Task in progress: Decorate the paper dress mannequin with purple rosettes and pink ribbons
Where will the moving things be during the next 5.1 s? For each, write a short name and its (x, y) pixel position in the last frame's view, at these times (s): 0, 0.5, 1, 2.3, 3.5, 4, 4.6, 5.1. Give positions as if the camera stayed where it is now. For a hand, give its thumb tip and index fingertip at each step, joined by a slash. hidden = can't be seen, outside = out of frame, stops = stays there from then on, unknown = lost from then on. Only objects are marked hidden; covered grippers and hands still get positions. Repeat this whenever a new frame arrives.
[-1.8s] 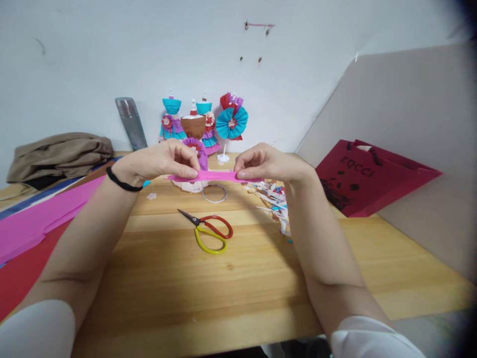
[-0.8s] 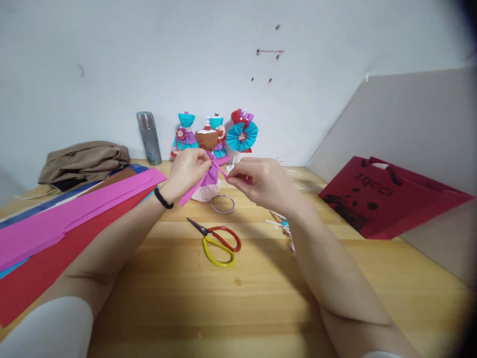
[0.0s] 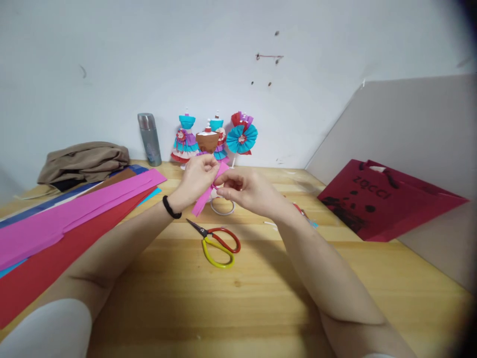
pink paper strip: (212, 187) (215, 186) (218, 188) (244, 181) (239, 175) (239, 175) (239, 174) (239, 181)
left hand: (218, 168)/(216, 174) (229, 165)/(221, 173) (228, 169)/(224, 175) (229, 187)/(237, 179) unknown
right hand: (217, 190)/(216, 192) (222, 178)/(226, 181) (221, 173)/(230, 164) (271, 165)/(272, 165) (260, 161)/(266, 162) (257, 161)/(264, 162) (252, 161)/(262, 163) (239, 180)/(239, 168)

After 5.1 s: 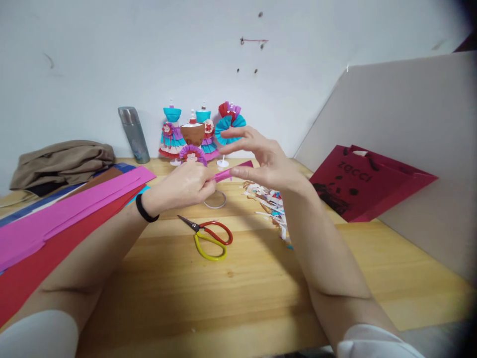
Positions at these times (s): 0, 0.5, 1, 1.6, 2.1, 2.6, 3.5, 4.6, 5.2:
pink paper strip: (226, 174) (219, 177) (218, 182) (211, 183) (213, 182) (212, 185) (216, 178) (219, 171) (221, 169)
left hand: (214, 180)/(204, 192) (217, 182)/(205, 190) (215, 183)/(204, 190) (207, 176)/(194, 185) (201, 184)/(201, 189) (206, 185)/(194, 192) (203, 179)/(192, 184) (206, 178)/(202, 182) (211, 177)/(208, 183)
right hand: (224, 172)/(223, 160) (220, 179)/(225, 183) (222, 181)/(226, 186) (219, 181)/(224, 184) (221, 178)/(225, 182) (220, 180)/(223, 184) (223, 183)/(228, 182) (232, 166)/(234, 163) (238, 154)/(241, 156)

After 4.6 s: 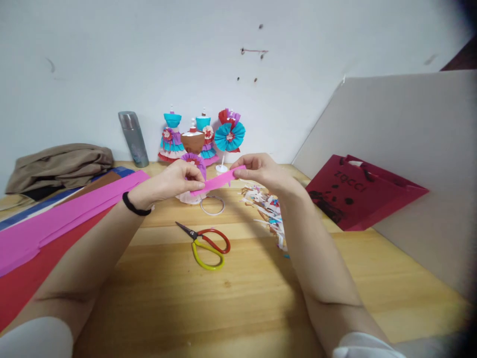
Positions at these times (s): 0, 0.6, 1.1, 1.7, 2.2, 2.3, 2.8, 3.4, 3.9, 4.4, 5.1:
pink paper strip: (218, 181) (220, 178) (224, 179) (221, 168) (226, 165) (226, 165) (227, 167) (230, 164) (230, 164) (230, 164) (226, 165)
left hand: (205, 188)/(201, 192) (210, 186)/(207, 192) (215, 188)/(213, 195) (213, 180)/(209, 189) (217, 183)/(208, 195) (217, 184)/(209, 195) (214, 172)/(213, 193) (216, 186)/(216, 195) (215, 190)/(218, 194) unknown
right hand: (231, 177)/(233, 174) (237, 164)/(240, 166) (240, 159)/(244, 160) (228, 157)/(219, 172) (214, 171)/(216, 178) (215, 171)/(218, 177) (216, 172)/(220, 174) (219, 169)/(223, 173) (217, 169)/(222, 173) (218, 169)/(222, 172) (213, 172)/(214, 176)

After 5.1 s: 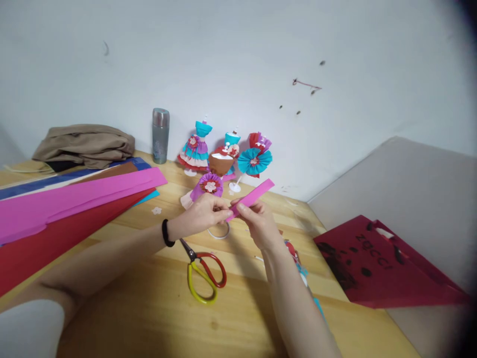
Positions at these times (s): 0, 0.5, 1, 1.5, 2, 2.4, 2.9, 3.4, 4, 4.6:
pink paper strip: (250, 199) (248, 207) (246, 206) (249, 211) (245, 220) (241, 230) (227, 250) (180, 231) (181, 232) (189, 237)
scissors with red and yellow handles: (201, 267) (201, 267) (201, 267) (201, 267) (201, 267) (201, 267) (201, 267) (206, 262) (211, 257) (207, 258)
left hand: (235, 214)/(223, 223) (231, 217)/(220, 225) (230, 214)/(225, 221) (233, 222)/(229, 228) (248, 237)/(243, 232) (244, 236)/(234, 240) (229, 251)/(219, 257) (187, 233)/(179, 242) (186, 234)/(183, 238) (194, 242)/(193, 249)
right hand: (236, 204)/(234, 204) (256, 195)/(257, 199) (264, 193)/(262, 193) (263, 196)/(264, 196) (250, 209)/(249, 210) (248, 215)/(246, 217) (244, 222)/(244, 223) unknown

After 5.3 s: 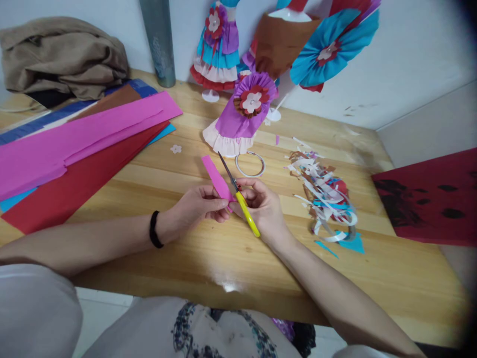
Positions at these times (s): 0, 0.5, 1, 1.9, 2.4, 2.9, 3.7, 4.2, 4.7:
pink paper strip: (218, 180) (205, 156) (205, 155) (205, 158) (204, 158) (204, 159) (203, 158) (204, 161) (208, 166)
scissors with red and yellow handles: (241, 199) (252, 207) (246, 211) (245, 210) stops
left hand: (236, 204)/(230, 206) (221, 175)/(219, 177) (222, 176)/(222, 180) (218, 178)/(218, 183) (218, 178)/(220, 183) (217, 178)/(217, 182) (212, 171)/(211, 177) (216, 172)/(213, 180) (221, 177)/(215, 186)
right hand: (224, 206)/(235, 185) (238, 217)/(232, 198) (232, 223)/(234, 210) (231, 218)/(234, 214) (230, 214)/(230, 210) (228, 214)/(228, 206) (226, 222)/(231, 214) (226, 223)/(233, 215) (226, 219)/(234, 217)

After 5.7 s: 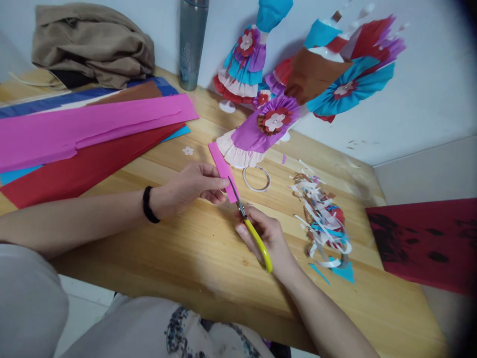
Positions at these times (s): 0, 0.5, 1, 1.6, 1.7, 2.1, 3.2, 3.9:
pink paper strip: (224, 172) (221, 170) (223, 173) (226, 177) (226, 176) (225, 175) (227, 174) (231, 184)
left hand: (234, 184)/(230, 190) (226, 178)/(223, 184) (230, 182)/(229, 190) (232, 186)/(228, 193) (233, 185)/(228, 192) (230, 183)/(228, 191) (229, 179)/(226, 185) (232, 188)/(230, 196)

